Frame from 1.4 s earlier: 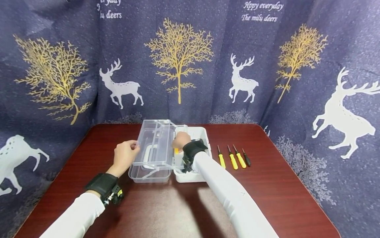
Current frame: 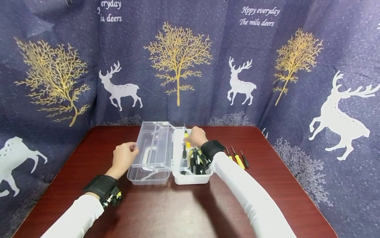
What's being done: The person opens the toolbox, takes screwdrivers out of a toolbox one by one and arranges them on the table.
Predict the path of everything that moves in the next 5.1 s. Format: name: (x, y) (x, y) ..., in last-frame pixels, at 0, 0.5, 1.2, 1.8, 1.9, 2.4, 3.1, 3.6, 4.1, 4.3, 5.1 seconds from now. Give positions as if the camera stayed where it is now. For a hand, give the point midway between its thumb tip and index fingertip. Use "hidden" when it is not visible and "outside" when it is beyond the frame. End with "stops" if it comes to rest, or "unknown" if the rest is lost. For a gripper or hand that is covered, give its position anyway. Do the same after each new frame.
yellow-handled screwdriver: (187, 138) (196, 137) (212, 138) (226, 141) (228, 141) (236, 142) (247, 144) (256, 145) (257, 148) (256, 151) (251, 158)
right hand: (186, 141) (195, 140) (213, 141) (226, 144) (229, 144) (237, 145) (248, 147) (257, 147) (258, 151) (257, 155) (253, 161)

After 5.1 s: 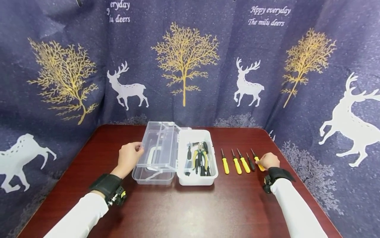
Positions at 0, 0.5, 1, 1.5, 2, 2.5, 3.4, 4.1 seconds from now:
right hand: (259, 164) (258, 165) (262, 158) (252, 148) (233, 144) (214, 141) (192, 145) (189, 148)

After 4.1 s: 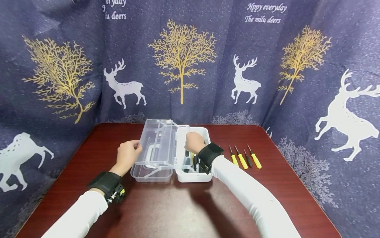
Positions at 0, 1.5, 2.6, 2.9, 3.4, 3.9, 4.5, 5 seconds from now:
black-handled screwdriver: (187, 151) hidden (183, 147) (185, 147) (191, 144) (199, 142) (211, 143) (218, 143)
right hand: (188, 145) (182, 148) (181, 145) (183, 145) (189, 143) (198, 141) (210, 141) (218, 143)

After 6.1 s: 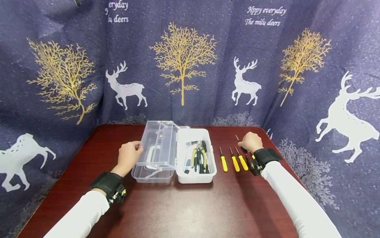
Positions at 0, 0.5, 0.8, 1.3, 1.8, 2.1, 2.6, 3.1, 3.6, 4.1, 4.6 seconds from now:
black-handled screwdriver: (242, 147) (249, 148) (253, 148) (261, 149) (265, 151) (265, 151) (262, 156) stops
right hand: (242, 147) (248, 147) (253, 149) (260, 150) (265, 152) (267, 153) (265, 157) (266, 158) (266, 159) (264, 157) (247, 151)

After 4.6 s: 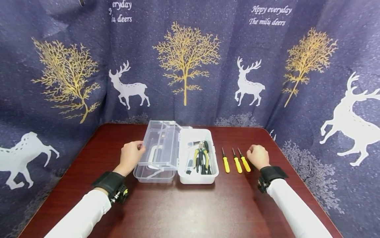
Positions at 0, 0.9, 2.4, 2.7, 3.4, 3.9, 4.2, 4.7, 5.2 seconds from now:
clear plastic toolbox lid: (158, 155) (158, 155) (158, 155) (158, 155) (157, 153) (157, 150) (157, 148) (159, 144) (162, 142)
left hand: (142, 145) (142, 145) (139, 154) unknown
right hand: (249, 152) (212, 155) (213, 157) stops

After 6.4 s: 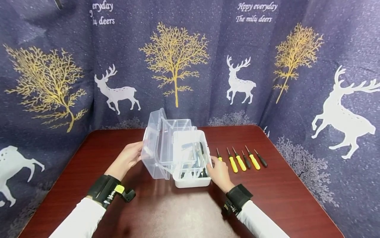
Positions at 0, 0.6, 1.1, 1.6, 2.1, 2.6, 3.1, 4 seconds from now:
clear plastic toolbox lid: (156, 145) (164, 143) (170, 142) (174, 142) (177, 143) (182, 145) (186, 145) (191, 148)
left hand: (149, 141) (154, 139) (159, 139) (163, 138) (166, 137) (171, 136) (174, 137) (180, 139)

